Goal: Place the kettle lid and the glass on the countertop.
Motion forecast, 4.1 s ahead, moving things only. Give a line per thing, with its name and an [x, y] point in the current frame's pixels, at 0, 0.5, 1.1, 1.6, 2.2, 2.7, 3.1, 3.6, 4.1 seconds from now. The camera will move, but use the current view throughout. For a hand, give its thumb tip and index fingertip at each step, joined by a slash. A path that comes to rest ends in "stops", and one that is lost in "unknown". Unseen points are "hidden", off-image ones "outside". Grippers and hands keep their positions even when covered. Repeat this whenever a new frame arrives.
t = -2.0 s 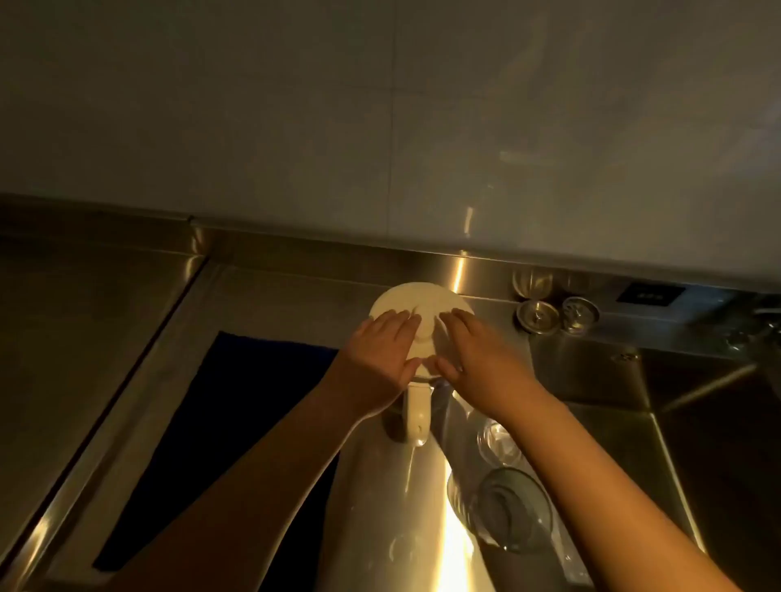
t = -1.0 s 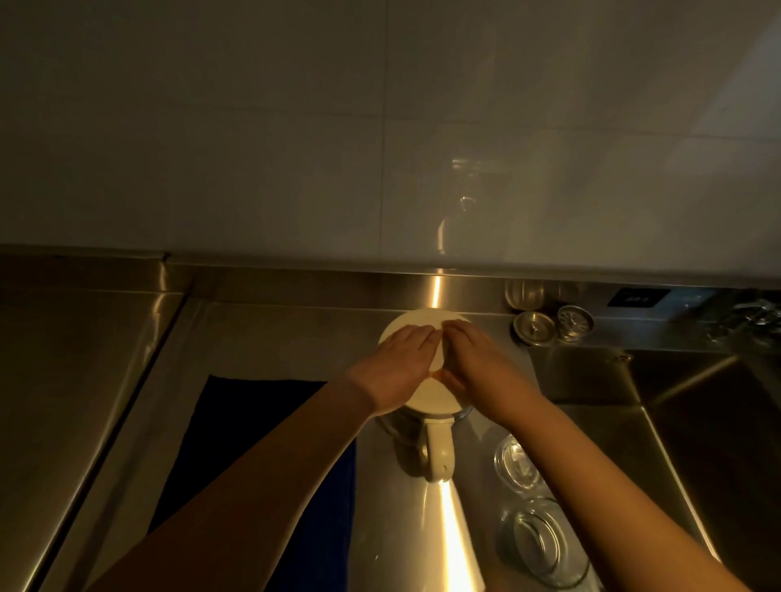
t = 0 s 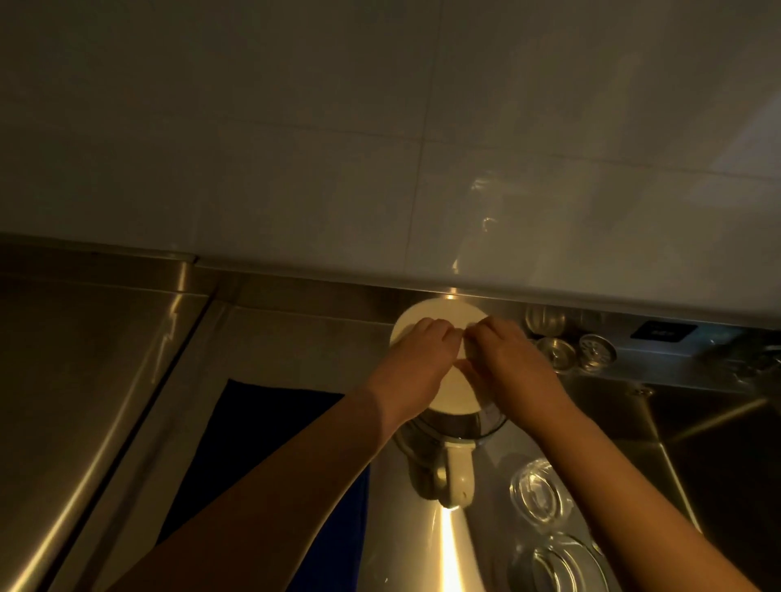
round cream kettle lid: [448, 355] [338, 323] [319, 339] [328, 352] stops
glass kettle with cream handle and base: [449, 422] [449, 422] [449, 422] [449, 422] [449, 422] [449, 422] [456, 398] [446, 407] [362, 419]
left hand: [445, 360]/[463, 324] [343, 327]/[351, 291] [321, 355]/[335, 318] [329, 364]/[342, 333] [344, 348]/[350, 312] [437, 433]/[462, 385] [433, 445]/[449, 425] [429, 452]/[444, 434] [351, 463]/[354, 448]
right hand: [457, 365]/[462, 336] [348, 323]/[352, 301] [327, 344]/[332, 323] [337, 351]/[341, 337] [344, 362]/[349, 326] [434, 461]/[447, 413] [434, 498]/[459, 442] [444, 489]/[457, 460] [357, 514]/[371, 463]

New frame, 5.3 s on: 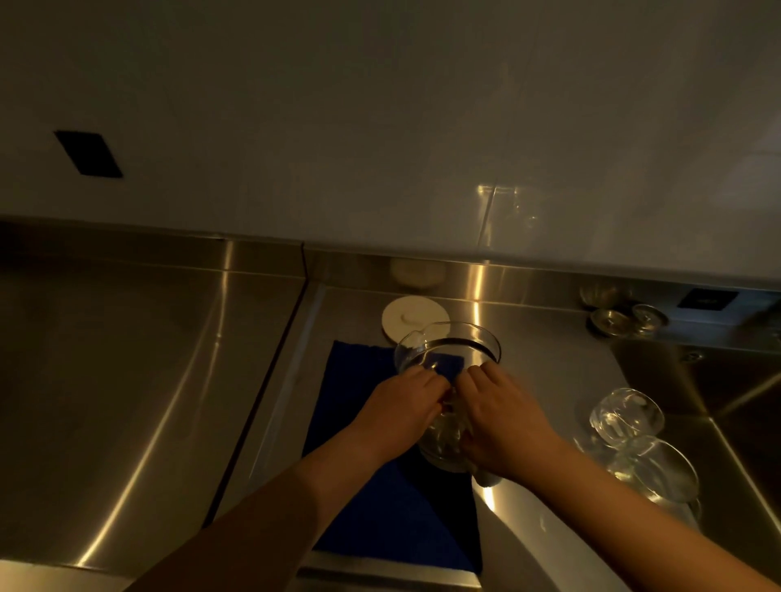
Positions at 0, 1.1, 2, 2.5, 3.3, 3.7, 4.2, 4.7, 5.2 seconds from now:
glass kettle with cream handle and base: [448, 385] [425, 380] [421, 375] [418, 372] [418, 381] [423, 389] [429, 390] stops
left hand: [443, 397]/[446, 393] [407, 379]/[407, 377] [411, 370]/[413, 320] [413, 377]/[422, 335] [407, 376]/[415, 335] [415, 385]/[419, 339] [415, 393]/[431, 345] [425, 389]/[436, 335] [399, 389]/[409, 326]
right hand: [461, 456]/[456, 402] [430, 419]/[409, 355] [436, 408]/[431, 349] [430, 395]/[427, 344] [418, 394]/[405, 351] [437, 392]/[420, 356] [451, 401]/[433, 356] [467, 368]/[443, 337] [461, 382]/[445, 331]

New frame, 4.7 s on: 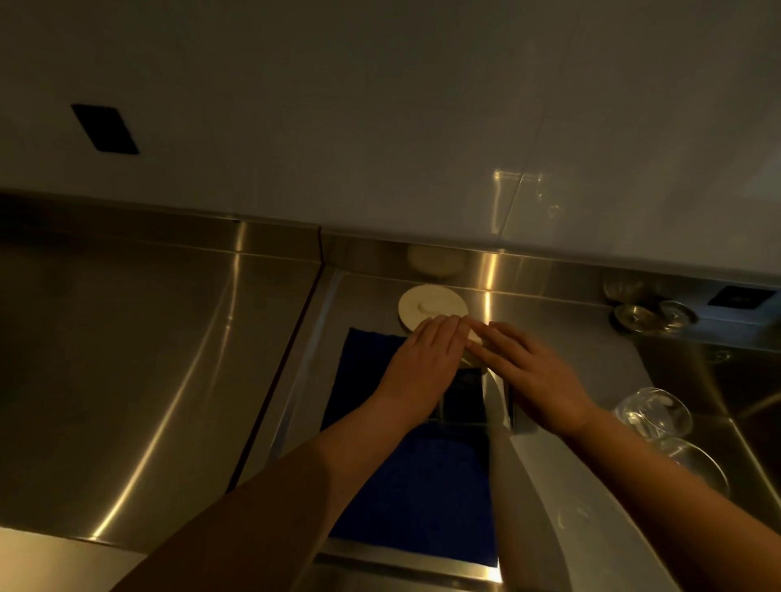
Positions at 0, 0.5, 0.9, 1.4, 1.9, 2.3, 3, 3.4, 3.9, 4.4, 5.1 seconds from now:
glass kettle with cream handle and base: [458, 382] [455, 382] [447, 376] [435, 368] [423, 369] [422, 368] [465, 376] [441, 375] [439, 372] [443, 349] [442, 348]
left hand: [447, 382]/[460, 326] [420, 381]/[433, 317] [419, 369]/[426, 314] [412, 348]/[413, 304] [405, 348]/[408, 303] [410, 343]/[417, 306] [441, 350]/[456, 313] [406, 357]/[411, 320] [396, 351]/[400, 324] [402, 346]/[405, 309] [453, 363]/[456, 322]
right hand: [492, 362]/[469, 330] [484, 376]/[471, 324] [465, 382]/[453, 324] [438, 385]/[424, 327] [425, 390]/[412, 346] [424, 397]/[408, 348] [487, 394]/[467, 347] [444, 397]/[435, 355] [440, 392]/[430, 354] [442, 369]/[434, 332] [456, 374]/[449, 337]

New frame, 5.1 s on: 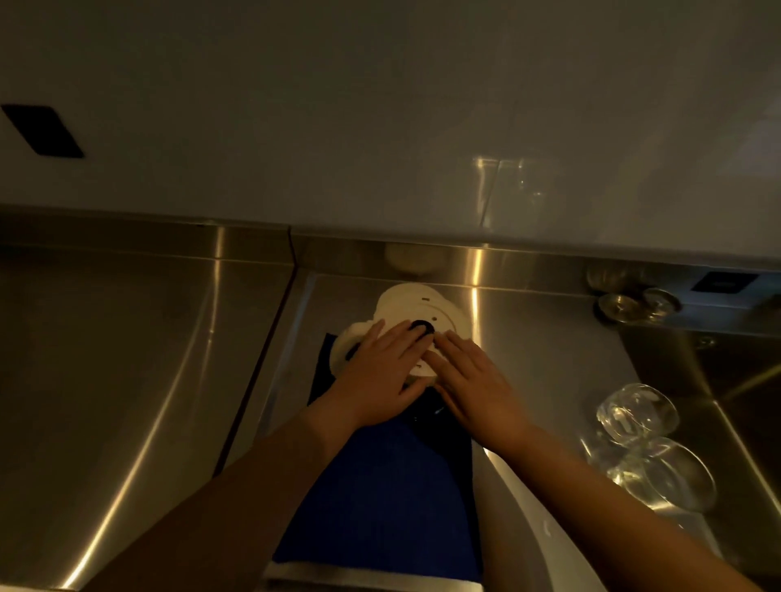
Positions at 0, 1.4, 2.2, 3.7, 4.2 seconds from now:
clear drinking glass: [664, 476] [664, 476] [661, 485] [613, 481] [513, 486]
left hand: [429, 373]/[432, 328] [687, 493]/[666, 435] [662, 507]/[640, 437] [592, 490]/[626, 430] [485, 493]/[526, 427]
right hand: [433, 385]/[425, 346] [666, 455]/[650, 417] [661, 522]/[652, 434] [598, 507]/[593, 442] [495, 509]/[487, 447]

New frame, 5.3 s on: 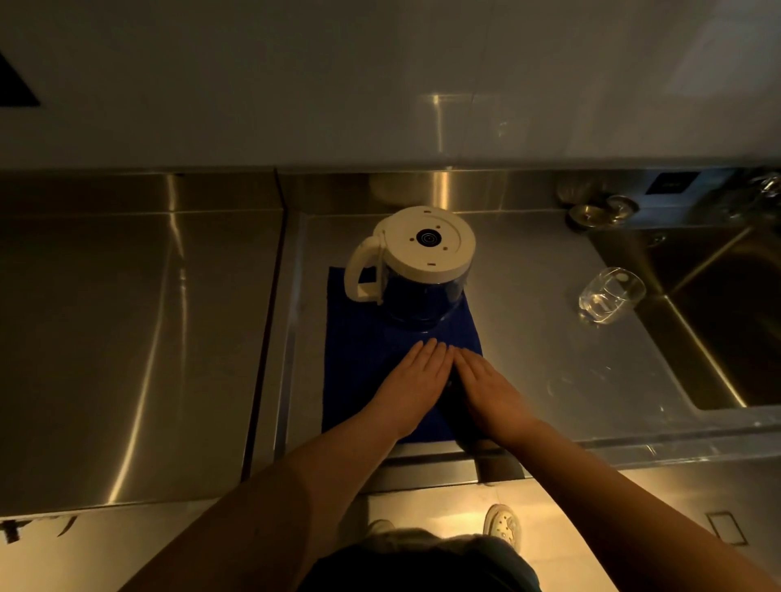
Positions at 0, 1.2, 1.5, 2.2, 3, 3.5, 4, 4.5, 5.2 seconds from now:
clear drinking glass: [453, 381] [443, 370] [440, 357] [429, 352] [423, 339] [423, 339] [423, 339] hidden hidden
clear drinking glass: [610, 295] [610, 295] [610, 295] [610, 295] [610, 295] [611, 294] [574, 280] [516, 248] [469, 234]
left hand: [422, 387]/[450, 343] [415, 377]/[430, 330] [416, 372]/[423, 322] [420, 364]/[419, 316] [576, 328]/[579, 287] [613, 310]/[614, 274] [574, 287]/[573, 257] [511, 243]/[519, 219] [432, 219]/[447, 202]
right hand: [452, 399]/[450, 351] [447, 384]/[437, 347] [432, 375]/[425, 329] [432, 371]/[426, 328] [600, 337]/[598, 299] [627, 312]/[623, 272] [579, 286]/[577, 247] [515, 246]/[519, 214] [463, 235]/[473, 196]

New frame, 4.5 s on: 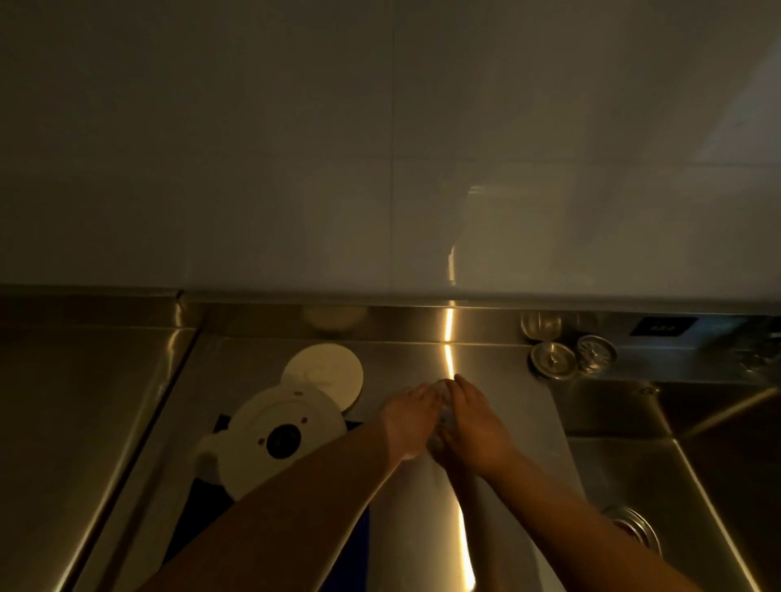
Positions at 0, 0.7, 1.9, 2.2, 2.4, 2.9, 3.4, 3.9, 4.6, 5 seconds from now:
round cream kettle lid: [323, 376] [323, 376] [305, 362] [243, 333] [186, 349] outside outside outside outside outside
clear drinking glass: [444, 413] [393, 383] [384, 374] [360, 330] [313, 321] outside outside outside outside outside
left hand: [428, 416]/[445, 381] [343, 367]/[367, 344] [298, 380]/[321, 350] [232, 356]/[259, 313] [174, 375]/[200, 326] outside outside outside outside outside
right hand: [432, 421]/[445, 374] [376, 393]/[395, 342] [357, 384]/[370, 339] [334, 355]/[340, 304] [288, 353]/[286, 286] outside outside outside outside outside

